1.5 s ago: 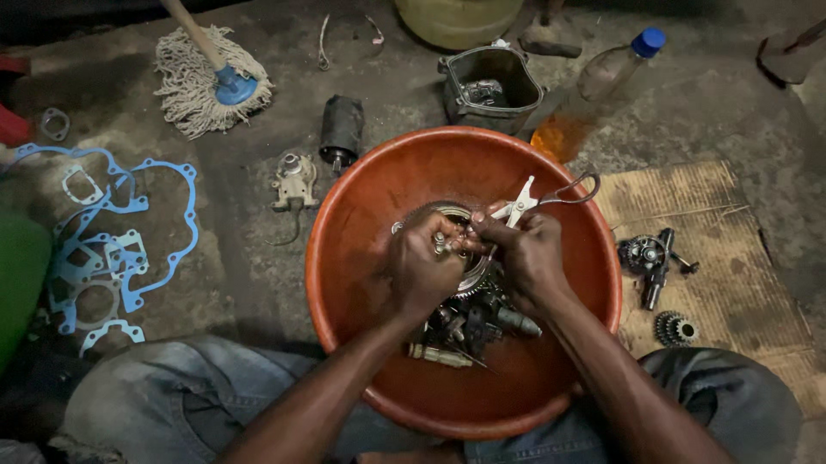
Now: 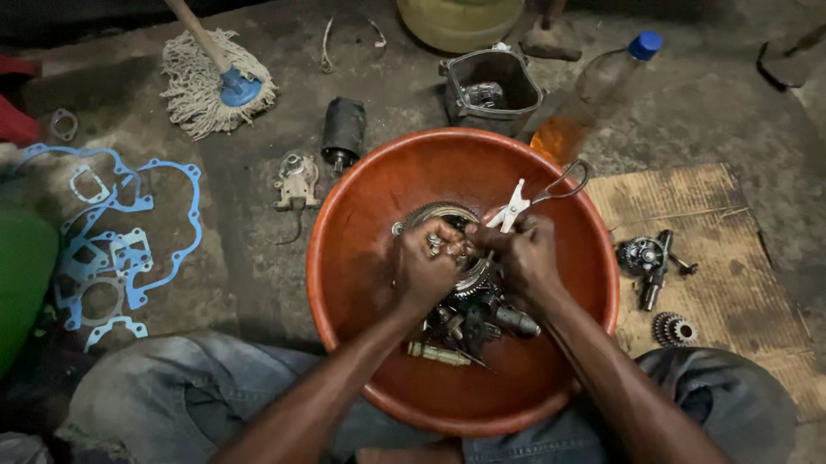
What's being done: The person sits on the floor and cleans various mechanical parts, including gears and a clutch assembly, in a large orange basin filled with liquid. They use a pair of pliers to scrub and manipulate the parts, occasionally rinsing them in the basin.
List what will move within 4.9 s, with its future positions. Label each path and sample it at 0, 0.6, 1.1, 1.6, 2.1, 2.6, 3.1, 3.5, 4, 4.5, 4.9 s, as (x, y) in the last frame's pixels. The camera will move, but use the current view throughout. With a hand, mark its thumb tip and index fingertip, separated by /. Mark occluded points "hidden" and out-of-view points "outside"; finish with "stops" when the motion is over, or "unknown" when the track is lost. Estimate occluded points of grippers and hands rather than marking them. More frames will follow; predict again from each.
metal pliers with loop handles: (525, 204) (525, 203) (527, 203) (529, 203) (521, 201) (521, 202) (528, 195) (469, 217) stops
small shiny metal part: (438, 244) (435, 238) (439, 239) (445, 243) (446, 245) (443, 243) (425, 238) (413, 225) (424, 230) (432, 250) hidden
dark scrubbing rag: hidden hidden hidden hidden hidden hidden hidden (512, 262) (508, 258) (475, 264) (472, 277)
left hand: (445, 247)/(455, 246) (446, 244)/(451, 243) (446, 247)/(453, 240) (444, 250)/(459, 234) (446, 251)/(450, 242) (450, 245)/(449, 238) (442, 237)/(446, 236) (427, 228)/(441, 234) (436, 241)/(446, 248) (451, 264)/(444, 268) (452, 277)/(438, 283)
right hand: (482, 232)/(481, 228) (473, 230)/(484, 231) (484, 233)/(497, 237) (484, 229)/(493, 226) (481, 231)/(485, 229) (474, 224)/(484, 222) (494, 224)/(501, 221) (517, 285)/(508, 269) (512, 271)/(518, 261) (467, 272)/(457, 247) (459, 288)/(454, 260)

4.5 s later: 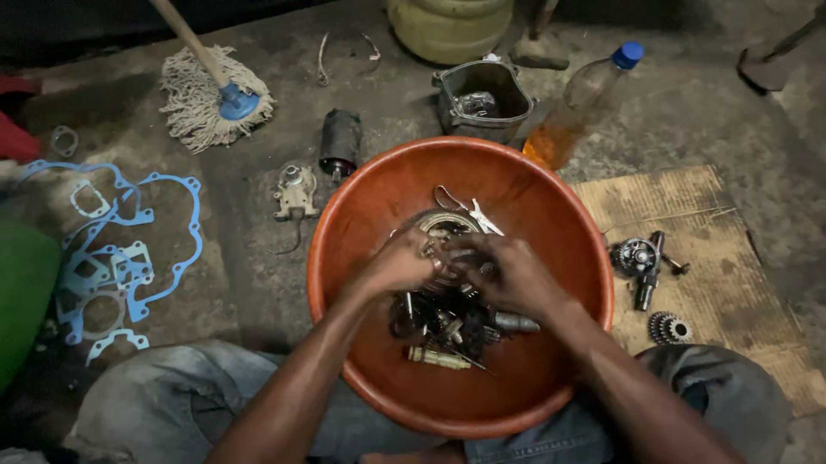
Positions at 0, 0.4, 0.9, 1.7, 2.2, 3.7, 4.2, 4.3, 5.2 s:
dark scrubbing rag: (472, 262) (470, 274) (516, 230) (459, 239) (463, 239) (504, 264) (460, 242) (453, 261) (510, 259)
left hand: (449, 263)/(443, 268) (450, 276)/(437, 283) (411, 227)/(431, 213) (405, 207)/(405, 225) (409, 210)/(408, 227) (424, 217)/(434, 229) (436, 214)/(452, 239) (425, 217)/(439, 235) (414, 199)/(438, 236)
right hand: (465, 269)/(455, 245) (457, 286)/(452, 258) (496, 242)/(509, 225) (474, 245)/(468, 239) (479, 248)/(486, 245) (504, 272)/(503, 259) (450, 258)/(444, 235) (445, 266)/(441, 242) (515, 261)/(528, 251)

